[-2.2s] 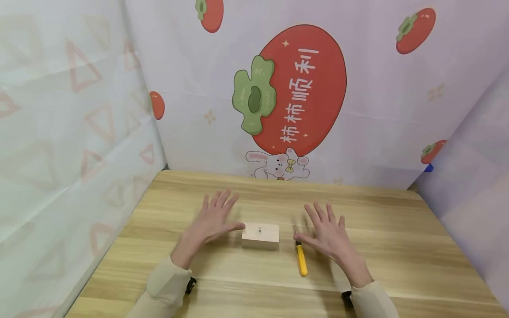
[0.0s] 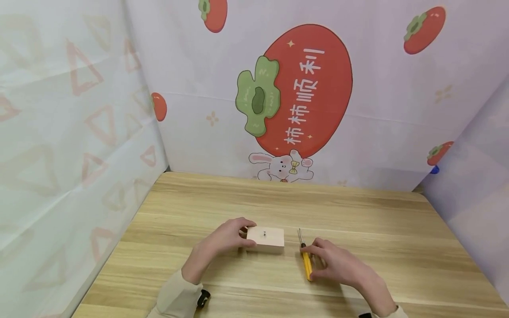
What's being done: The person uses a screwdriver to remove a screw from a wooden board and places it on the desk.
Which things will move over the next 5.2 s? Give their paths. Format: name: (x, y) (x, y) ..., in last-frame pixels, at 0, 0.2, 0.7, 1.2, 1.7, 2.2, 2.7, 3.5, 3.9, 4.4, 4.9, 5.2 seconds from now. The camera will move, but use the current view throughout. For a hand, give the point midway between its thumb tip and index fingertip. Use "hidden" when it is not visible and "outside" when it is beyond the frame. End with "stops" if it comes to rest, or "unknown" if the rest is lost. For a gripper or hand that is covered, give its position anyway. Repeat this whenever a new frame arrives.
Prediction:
yellow-handled screwdriver: (305, 258) (306, 259) (307, 256) (307, 248) (296, 230) (273, 217) stops
right hand: (304, 267) (305, 274) (305, 272) (304, 260) (291, 231) (273, 215) (264, 211) (265, 210) (266, 216) (265, 212) (269, 206) (267, 210)

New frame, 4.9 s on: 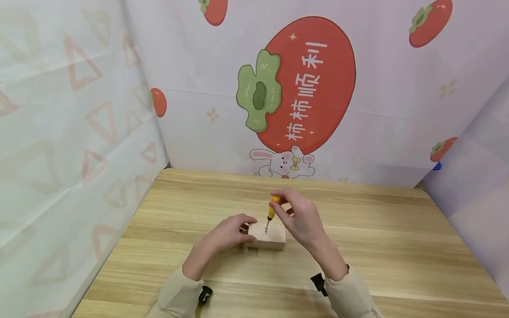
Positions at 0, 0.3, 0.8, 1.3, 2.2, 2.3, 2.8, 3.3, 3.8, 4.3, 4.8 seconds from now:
right hand: (270, 202) (269, 207) (269, 211) (273, 210) (265, 211) (266, 210) (261, 209) (264, 210) (268, 204) (266, 205) (265, 210)

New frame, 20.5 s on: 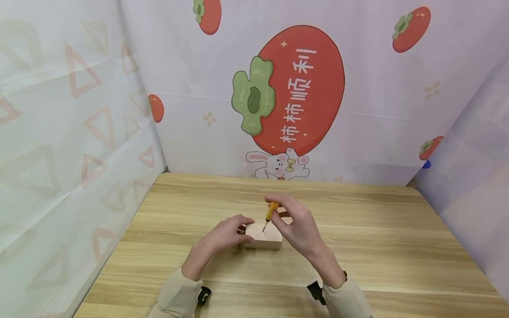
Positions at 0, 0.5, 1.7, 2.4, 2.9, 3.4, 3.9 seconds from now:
yellow-handled screwdriver: (270, 215) (282, 212) (313, 226) (310, 239) (309, 244) stops
small metal screw: (264, 230) (264, 230) (264, 230) (264, 229) (265, 229) (261, 225) (250, 222)
right hand: (268, 208) (285, 211) (311, 228) (308, 253) (311, 261) (310, 264) (309, 265)

